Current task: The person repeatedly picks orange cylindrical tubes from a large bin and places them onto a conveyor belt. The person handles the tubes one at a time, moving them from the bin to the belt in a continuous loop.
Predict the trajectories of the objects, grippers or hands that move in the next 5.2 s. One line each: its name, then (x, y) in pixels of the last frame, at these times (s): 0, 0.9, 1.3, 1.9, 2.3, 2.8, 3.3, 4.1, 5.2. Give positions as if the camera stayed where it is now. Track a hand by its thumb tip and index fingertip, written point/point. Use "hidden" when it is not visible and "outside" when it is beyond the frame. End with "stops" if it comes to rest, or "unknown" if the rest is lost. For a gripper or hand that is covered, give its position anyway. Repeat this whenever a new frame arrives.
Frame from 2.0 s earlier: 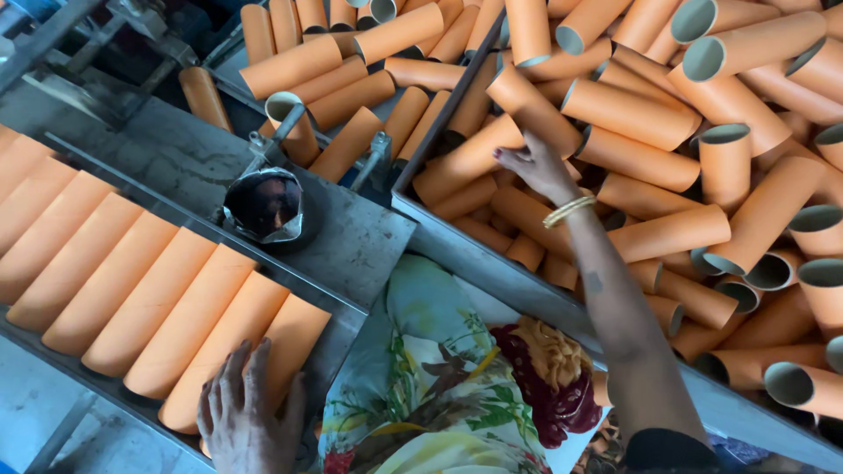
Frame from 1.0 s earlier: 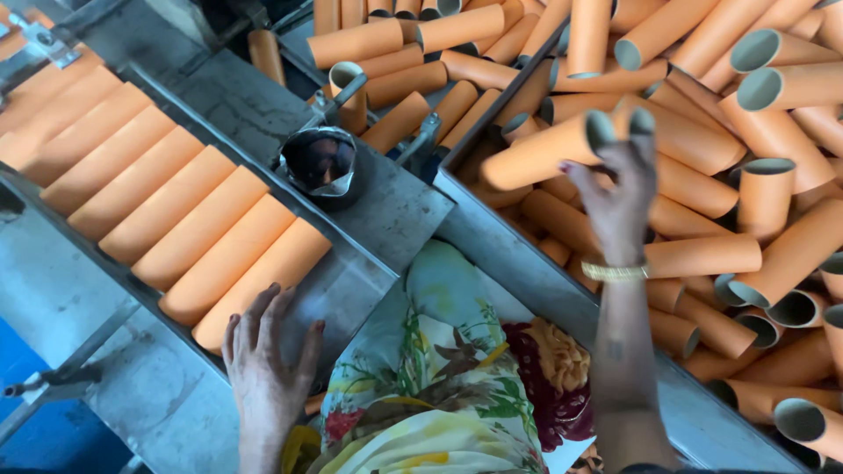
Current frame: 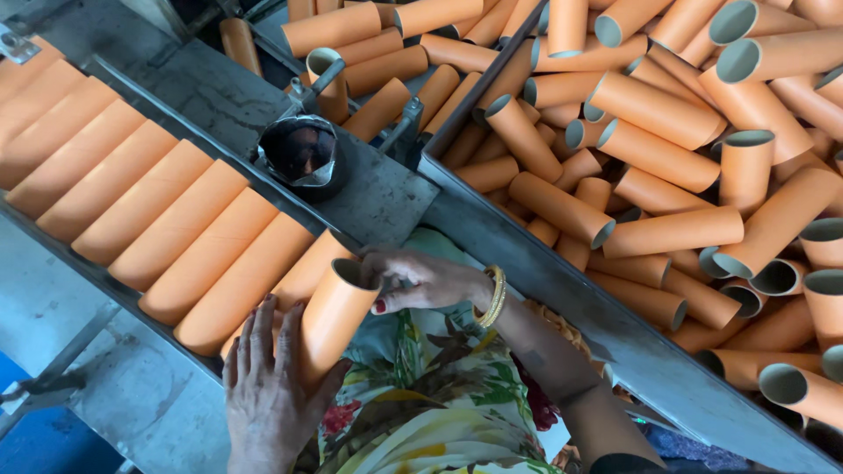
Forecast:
orange cardboard tube: (332, 323) (306, 297) (305, 291) (240, 232) stops
orange cardboard tube: (292, 290) (252, 285) (249, 278) (221, 254) stops
orange cardboard tube: (523, 137) (517, 126) (562, 118) (382, 308) (316, 288) (311, 303) (289, 247) stops
orange cardboard tube: (561, 209) (561, 209) (561, 209) (561, 209) (561, 207) (498, 240) (318, 300) (313, 298) (366, 245)
orange cardboard tube: hidden hidden hidden (581, 176) (581, 176) (581, 176) (567, 184) (580, 158) (305, 293)
orange cardboard tube: (673, 232) (673, 232) (673, 232) (673, 232) (673, 232) (673, 232) (673, 232) (673, 232) (688, 250)
left hand: (345, 366)/(292, 302) (304, 340)/(262, 302) (305, 335)/(266, 296) (365, 352)/(336, 285) (311, 330)/(271, 280) (396, 350)/(369, 302) (319, 343)/(277, 293) (365, 344)/(327, 296) (324, 328)/(289, 284)
right hand: (374, 308)/(358, 284) (518, 141)/(505, 103) (562, 136)/(587, 127) (488, 280)/(495, 235) (579, 249)/(592, 198) (543, 295)/(561, 229) (512, 177)/(522, 149) (576, 207)/(572, 210) (729, 253)/(747, 231)

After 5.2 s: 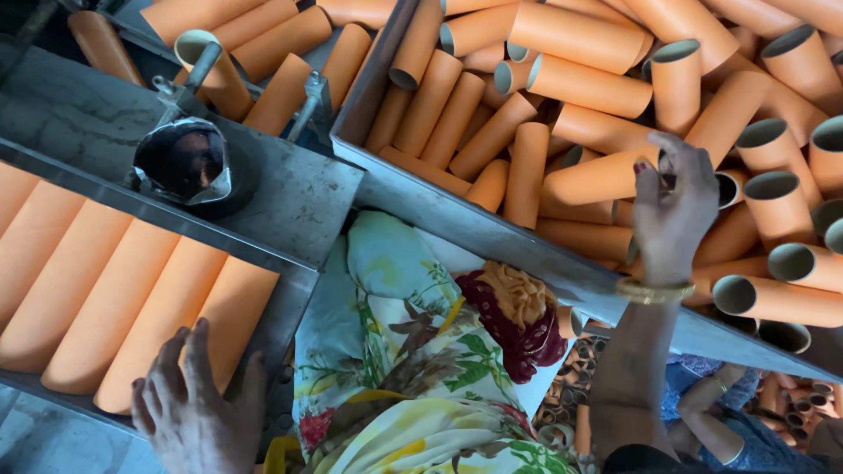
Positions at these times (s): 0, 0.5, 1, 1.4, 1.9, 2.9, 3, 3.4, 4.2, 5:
orange cardboard tube: (230, 323) (134, 325) stops
orange cardboard tube: (603, 178) (406, 327) (237, 335) (236, 326) (207, 349) (135, 338) stops
orange cardboard tube: hidden (578, 201) (578, 201) (579, 196) (582, 144) (169, 377) (71, 339) stops
orange cardboard tube: (586, 240) (586, 240) (586, 240) (586, 240) (593, 189) (397, 333) (376, 345) (325, 331) (236, 337) (177, 362)
orange cardboard tube: (603, 130) (603, 130) (603, 130) (603, 130) (603, 130) (603, 130) (603, 130) (603, 130) (603, 130) (532, 82)
orange cardboard tube: hidden (491, 137) (491, 137) (491, 137) (491, 137) (491, 137) (491, 137) (491, 137) (492, 143) (554, 192)
left hand: (258, 354)/(200, 322) (381, 369)/(348, 305) (259, 367)/(194, 334) (252, 365)/(193, 338) (290, 374)/(232, 343) (289, 382)/(226, 346) (334, 398)/(276, 349) (329, 379)/(278, 327) (252, 370)/(191, 343) (282, 380)/(219, 350)
right hand: (642, 170)/(654, 145) (460, 338)/(470, 310) (604, 235)/(628, 193) (601, 214)/(616, 179) (671, 200)/(684, 180) (442, 309)/(434, 302) (430, 325)/(418, 324) (449, 216)/(439, 189) (510, 139)/(531, 91) (581, 158)/(596, 156)

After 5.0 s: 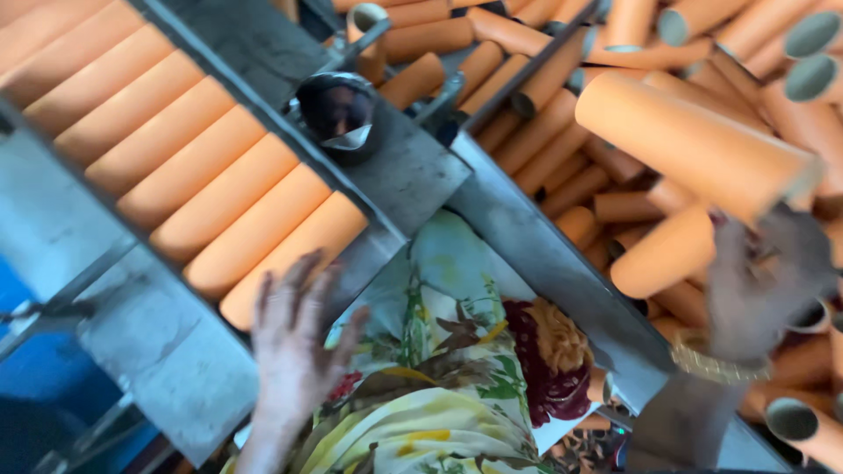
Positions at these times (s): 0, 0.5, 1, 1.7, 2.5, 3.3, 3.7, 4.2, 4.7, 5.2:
orange cardboard tube: (292, 259) (263, 216) (263, 216) (263, 216) (263, 216) (263, 216) (263, 216) (263, 216) (263, 216) hidden
orange cardboard tube: (692, 142) (380, 272) (299, 271) (219, 193) stops
orange cardboard tube: (669, 250) (507, 317) (499, 303) (319, 262) (305, 267) (267, 241) (273, 235) (269, 232) (215, 193) (215, 193)
orange cardboard tube: (711, 176) (711, 176) (711, 176) (711, 176) (711, 176) (690, 176) (631, 176) (684, 157) (349, 261) (264, 235)
orange cardboard tube: hidden hidden hidden (703, 227) (703, 227) (663, 209) (606, 209) (651, 201) (391, 313) (318, 264)
left hand: (366, 313)/(335, 263) (353, 326)/(344, 252) (399, 339)/(369, 264) (333, 297)/(308, 237) (315, 291)/(280, 249) (321, 287)/(280, 250) (324, 287)/(286, 244) (316, 290)/(279, 252) (274, 312)/(239, 274) (319, 309)/(274, 259)
right hand: (713, 228)/(728, 231) (524, 315)/(542, 290) (529, 319)/(538, 303) (722, 244)/(768, 229) (714, 238)/(762, 235) (710, 212)/(752, 197) (636, 207)/(644, 200) (709, 195)/(715, 192) (434, 248)/(436, 234) (356, 239)/(341, 197)

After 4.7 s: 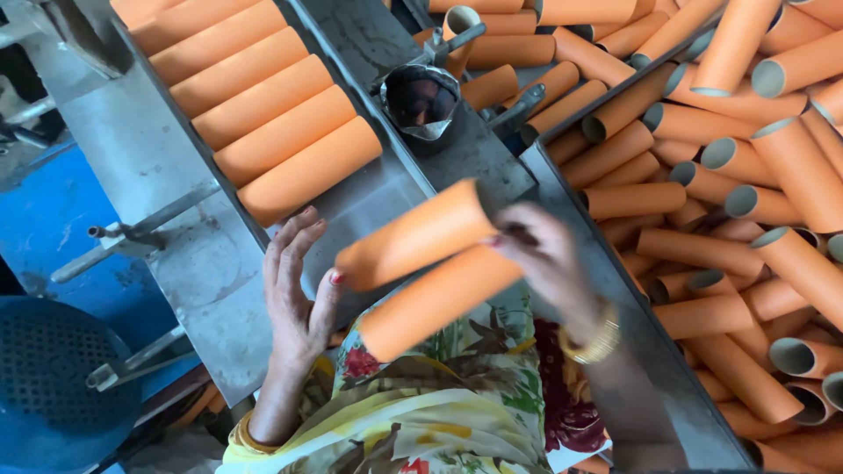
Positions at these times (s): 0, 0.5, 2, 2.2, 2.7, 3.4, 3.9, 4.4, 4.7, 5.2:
orange cardboard tube: (415, 237) (341, 198) (336, 204) (336, 203) (333, 187) (281, 128) (281, 128) (281, 128) hidden hidden
orange cardboard tube: (441, 296) (384, 234) (371, 241) (373, 239) (372, 222) (308, 160) (308, 160) (308, 160) hidden hidden
orange cardboard tube: (606, 155) (606, 155) (610, 163) (613, 163) (616, 165) (436, 216) (336, 196) (329, 162) stops
orange cardboard tube: (635, 200) (635, 200) (629, 188) (631, 189) (627, 199) (392, 263) (341, 237) (318, 230) (351, 171) (382, 171)
orange cardboard tube: (698, 250) (698, 250) (698, 250) (698, 250) (698, 250) (474, 275) (438, 261) (394, 245) (380, 220) (374, 224)
left hand: (344, 267)/(320, 226) (376, 278)/(347, 221) (366, 271)/(342, 220) (367, 271)/(343, 219) (369, 262)/(342, 212) (321, 264)/(294, 218) (318, 256)/(285, 212) (384, 275)/(348, 215) (370, 259)/(347, 207) (374, 251)/(351, 207)
right hand: (496, 242)/(500, 229) (428, 217)/(425, 174) (646, 171)/(667, 146) (650, 171)/(663, 152) (655, 176)/(664, 166) (523, 229)/(521, 217) (462, 218)/(458, 163) (421, 219)/(402, 187) (444, 216)/(440, 174) (717, 254)/(757, 236)

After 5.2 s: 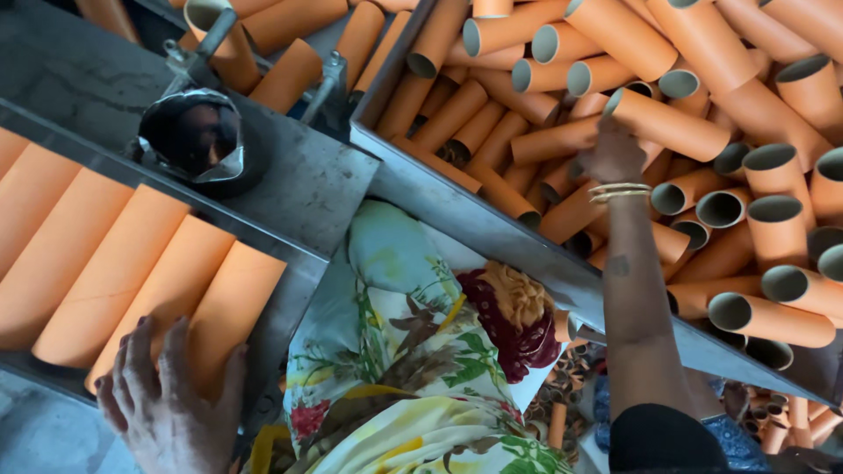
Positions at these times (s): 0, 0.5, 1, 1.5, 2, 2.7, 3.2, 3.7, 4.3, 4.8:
orange cardboard tube: (165, 300) (171, 297) (157, 296) outside outside hidden hidden hidden hidden hidden
orange cardboard tube: (230, 313) (227, 316) (223, 308) (113, 291) (113, 291) (113, 291) hidden hidden hidden hidden
orange cardboard tube: hidden (571, 180) (640, 157) (396, 373) (168, 355) (211, 312) (211, 312) (211, 312) hidden hidden
orange cardboard tube: (573, 213) (575, 216) (633, 218) (444, 425) (442, 363) (359, 320) (245, 316) (144, 274) stops
orange cardboard tube: hidden hidden hidden hidden (631, 233) (631, 233) (635, 236) (554, 248) (239, 321) (224, 311)
left hand: (239, 352)/(179, 327) (239, 354)/(182, 331) (244, 347)/(189, 320) (417, 382)/(393, 321) (240, 340)/(165, 289) (356, 364)/(313, 302) (262, 335)/(209, 296) (404, 370)/(356, 305) (253, 355)/(189, 323) (247, 350)/(193, 325)
right hand: (571, 153)/(594, 121) (587, 167)/(594, 162) (684, 148)/(690, 127) (523, 317)/(504, 309) (489, 274)/(477, 259) (499, 245)/(494, 219) (581, 229)/(587, 199) (564, 306)/(581, 204) (511, 178)/(506, 169) (537, 188)/(541, 180)

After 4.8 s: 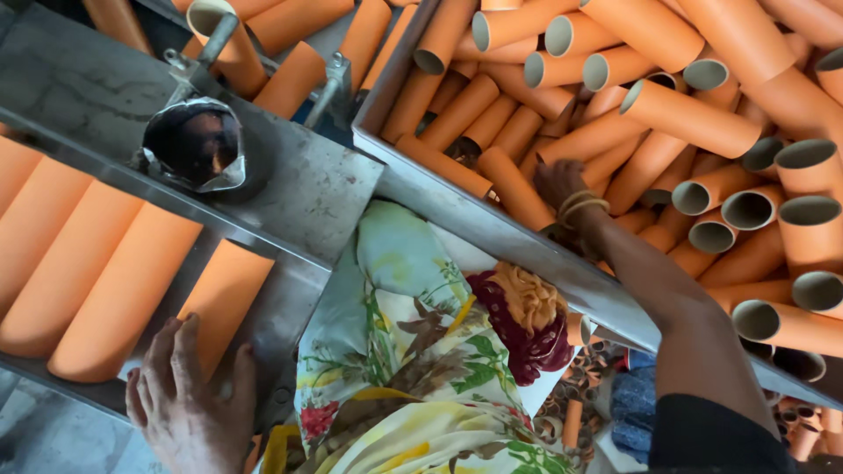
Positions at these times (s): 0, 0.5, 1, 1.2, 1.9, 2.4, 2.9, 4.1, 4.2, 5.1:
orange cardboard tube: (217, 309) (160, 314) (121, 309) (121, 309) (121, 309) (121, 309) (121, 309) hidden hidden hidden
orange cardboard tube: (593, 138) (600, 70) (235, 304) (165, 337) (195, 286) (188, 277) (137, 297) (74, 285) (74, 285) hidden
orange cardboard tube: (606, 161) (567, 124) (307, 331) (251, 349) (241, 327) (238, 321) (193, 342) (107, 330) (113, 308) (133, 265)
orange cardboard tube: hidden hidden hidden hidden (600, 173) (530, 130) (364, 291) (197, 323) (202, 298) (182, 281)
orange cardboard tube: hidden hidden hidden hidden hidden hidden (559, 203) (559, 203) (559, 203) (598, 151)
left hand: (243, 347)/(189, 323) (238, 349)/(177, 324) (232, 393)/(158, 366) (278, 384)/(181, 344) (261, 360)/(162, 314) (256, 360)/(150, 313) (228, 377)/(108, 326) (206, 356)/(115, 312) (219, 350)/(129, 303) (218, 332)/(154, 302)
right hand: (542, 177)/(546, 169) (636, 107)/(641, 94) (353, 255)/(344, 247) (283, 269)/(269, 249) (492, 184)/(504, 140) (524, 158)/(534, 103) (403, 302)/(363, 260) (261, 312)/(187, 299) (311, 288)/(257, 256) (623, 133)/(622, 95)

